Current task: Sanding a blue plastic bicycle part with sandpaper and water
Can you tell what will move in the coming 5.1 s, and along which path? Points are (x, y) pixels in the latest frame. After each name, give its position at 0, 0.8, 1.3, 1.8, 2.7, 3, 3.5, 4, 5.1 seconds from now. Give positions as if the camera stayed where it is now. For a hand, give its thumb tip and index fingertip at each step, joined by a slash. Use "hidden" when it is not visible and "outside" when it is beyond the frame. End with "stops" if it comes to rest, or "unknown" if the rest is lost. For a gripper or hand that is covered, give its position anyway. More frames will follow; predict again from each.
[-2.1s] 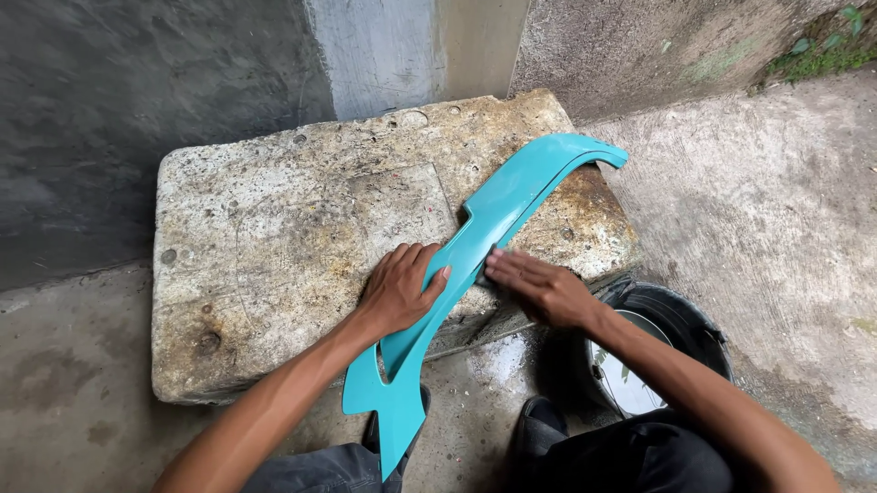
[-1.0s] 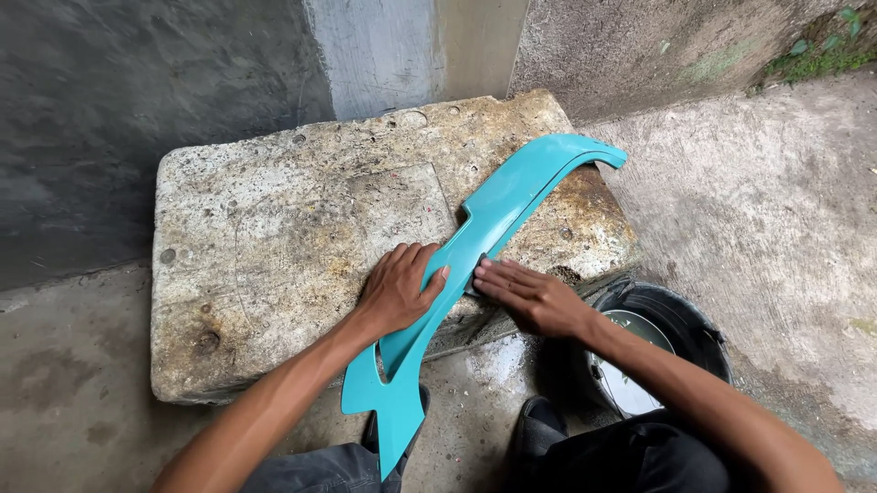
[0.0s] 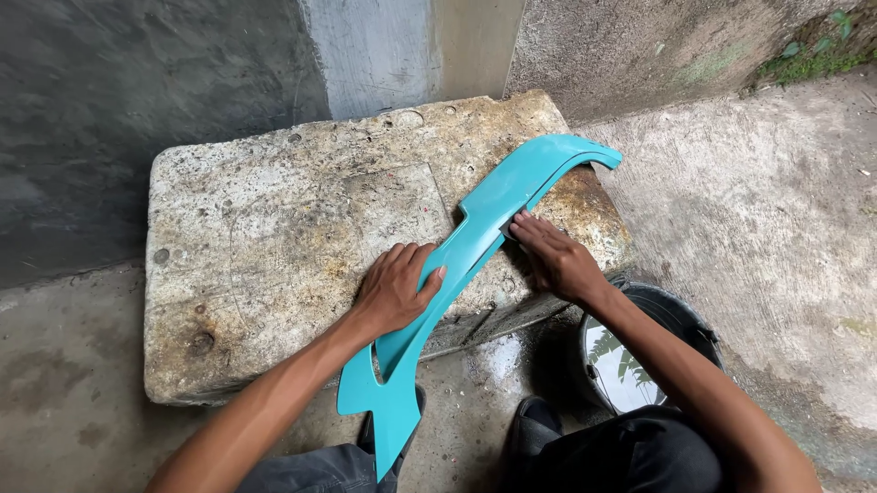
small dark piece of sandpaper: (513, 225) (493, 247) (498, 231) (516, 210) (491, 236) (525, 194) (494, 230) (532, 189) (527, 196)
right hand: (533, 252)/(510, 229) (512, 271)/(490, 257) (514, 267)/(493, 241) (528, 242)/(513, 213) (507, 265)/(491, 241) (533, 230)/(522, 197) (511, 254)/(490, 236) (535, 219)/(526, 187) (529, 223)/(518, 194)

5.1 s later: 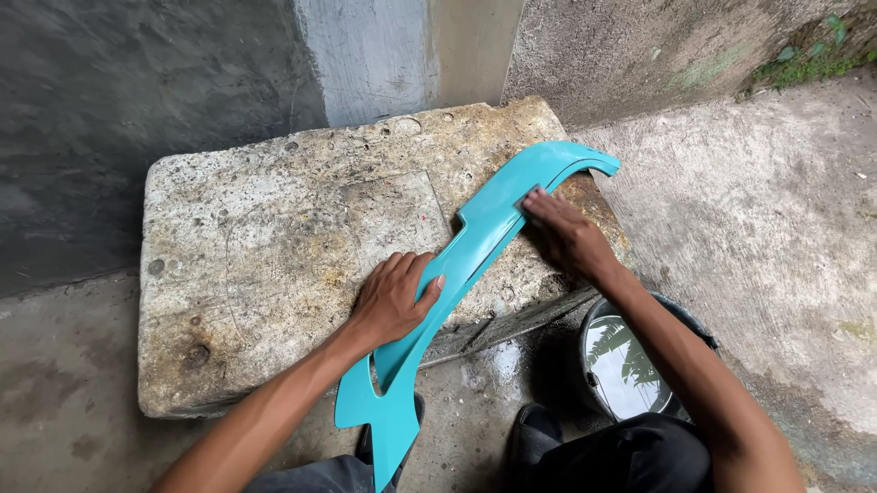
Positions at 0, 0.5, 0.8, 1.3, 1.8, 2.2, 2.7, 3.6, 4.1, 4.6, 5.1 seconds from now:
small dark piece of sandpaper: (526, 203) (510, 221) (518, 213) (527, 201) (526, 201) (500, 237) (495, 241) (530, 197) (525, 205) (513, 219) (500, 232)
right hand: (528, 229)/(517, 201) (517, 253)/(500, 226) (520, 245)/(507, 215) (537, 230)/(526, 203) (532, 231)/(523, 200) (520, 262)/(500, 238) (514, 267)/(492, 245) (545, 223)/(530, 196) (534, 231)/(520, 204) (528, 246)/(508, 220) (519, 258)/(493, 236)

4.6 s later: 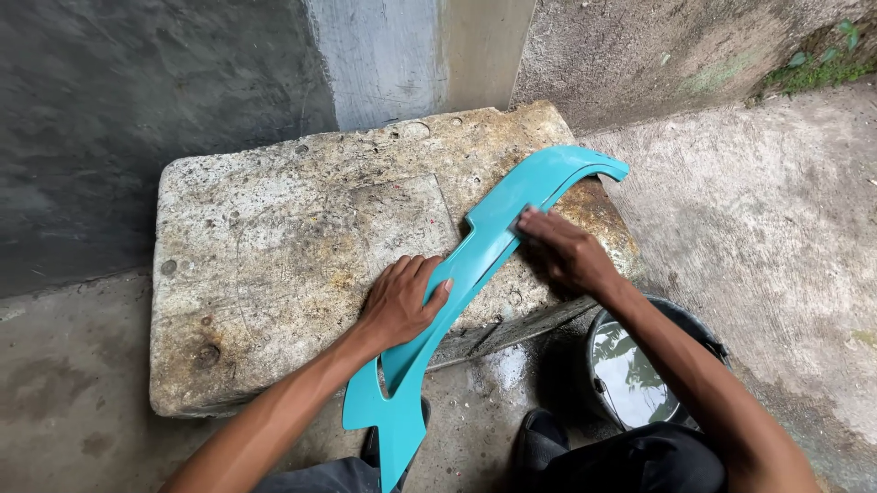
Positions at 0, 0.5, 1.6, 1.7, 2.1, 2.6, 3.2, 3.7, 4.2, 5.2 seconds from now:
small dark piece of sandpaper: (521, 223) (508, 236) (495, 249) (503, 238) (496, 239) (503, 232) (494, 239) (508, 219) (500, 226) (464, 256)
left hand: (446, 283)/(440, 263) (445, 281)/(439, 262) (445, 283)/(439, 263) (446, 282)/(440, 262) (446, 281)/(440, 263) (446, 281)/(440, 262) (446, 280)/(440, 260) (446, 281)/(440, 260) (449, 282)/(440, 261) (462, 299)/(441, 262)
right hand: (536, 250)/(516, 225) (526, 262)/(501, 240) (512, 276)/(491, 255) (516, 266)/(499, 244) (499, 267)/(486, 241) (501, 263)/(493, 231) (497, 267)/(484, 237) (516, 248)/(507, 217) (504, 258)/(487, 226) (478, 289)/(455, 261)

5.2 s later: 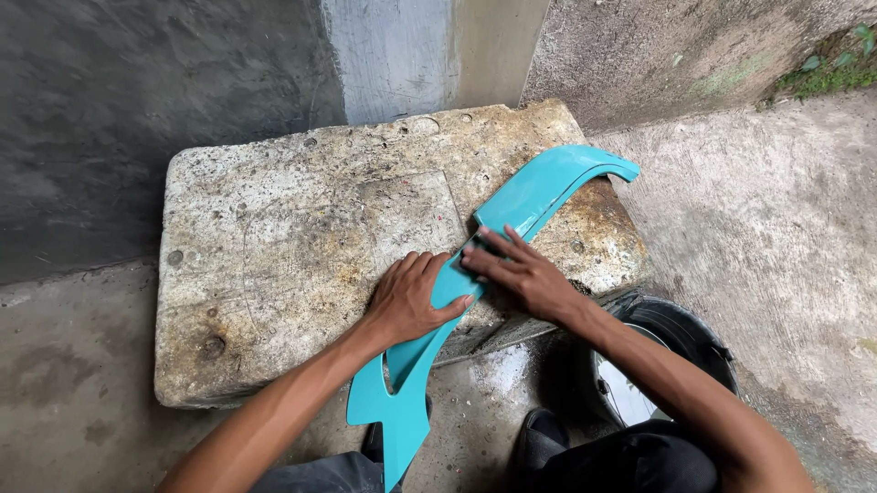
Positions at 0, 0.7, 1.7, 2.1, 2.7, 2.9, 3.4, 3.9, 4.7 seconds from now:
turquoise plastic body panel: (470, 262) (473, 262) (433, 254) (342, 267) (292, 292) (300, 289) (413, 260) (460, 265) (472, 268)
small dark piece of sandpaper: (471, 255) (495, 230) (603, 231) (571, 262) (538, 269) (548, 242) (511, 201) (473, 199) (504, 226)
left hand: (469, 298)/(448, 260) (468, 299)/(448, 261) (430, 293)/(407, 253) (345, 309)/(312, 273) (298, 339)/(258, 303) (304, 336)/(268, 302) (408, 300)/(386, 262) (460, 298)/(437, 260) (467, 303)/(448, 265)
right hand: (485, 289)/(462, 260) (502, 258)/(488, 231) (619, 216)/(604, 222) (571, 254)/(572, 252) (536, 256)/(538, 263) (552, 238)/(551, 242) (509, 196)/(502, 189) (488, 208)/(469, 199) (517, 252)/(495, 230)

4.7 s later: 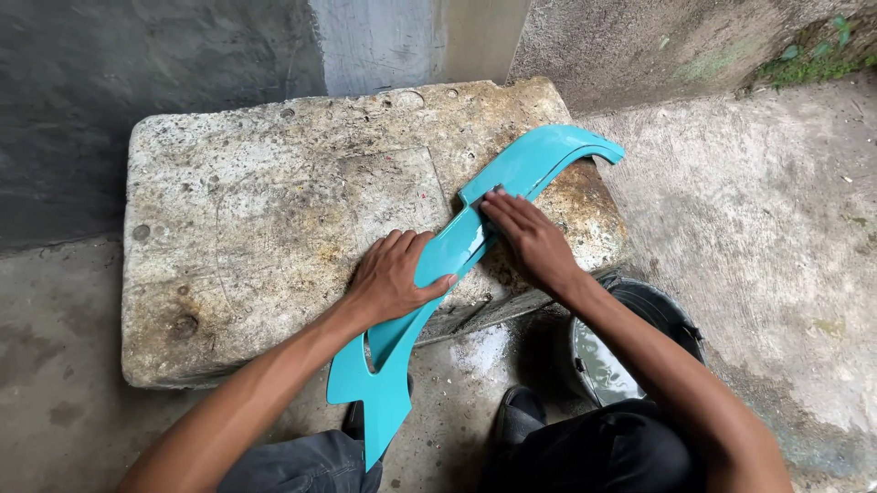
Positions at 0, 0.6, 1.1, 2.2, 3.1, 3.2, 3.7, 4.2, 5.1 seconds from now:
small dark piece of sandpaper: (488, 201) (467, 216) (489, 199) (492, 205) (472, 229) (490, 210) (516, 251) (515, 255) (531, 253)
right hand: (501, 228)/(479, 205) (479, 246)/(460, 228) (497, 230)/(482, 205) (509, 238)/(487, 211) (496, 257)/(463, 235) (511, 234)/(482, 212) (520, 246)/(496, 205) (518, 244)/(493, 208) (540, 235)/(520, 212)

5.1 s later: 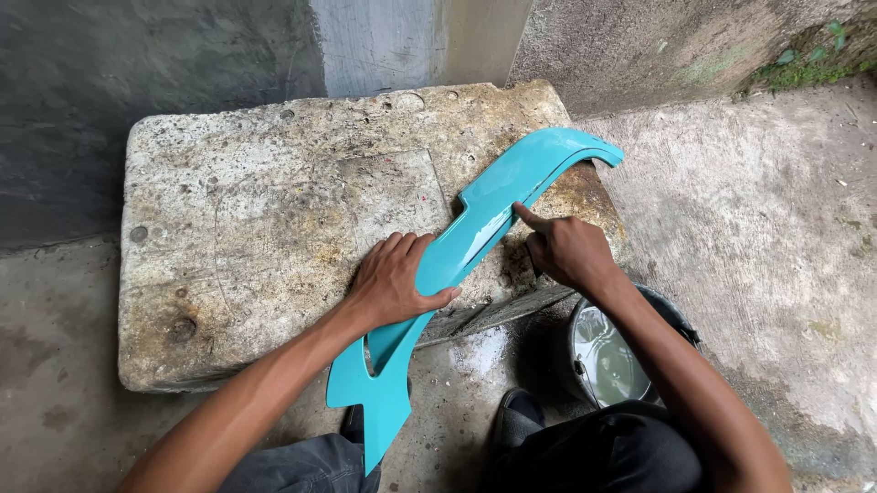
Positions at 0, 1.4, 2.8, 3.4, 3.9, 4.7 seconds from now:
small dark piece of sandpaper: (532, 256) hidden (505, 280) (527, 216) (492, 227) (474, 237)
right hand: (540, 238)/(521, 215) (499, 291)/(469, 256) (512, 266)/(491, 220) (536, 217)/(529, 171) (503, 250)/(487, 231) (483, 265)/(465, 248)

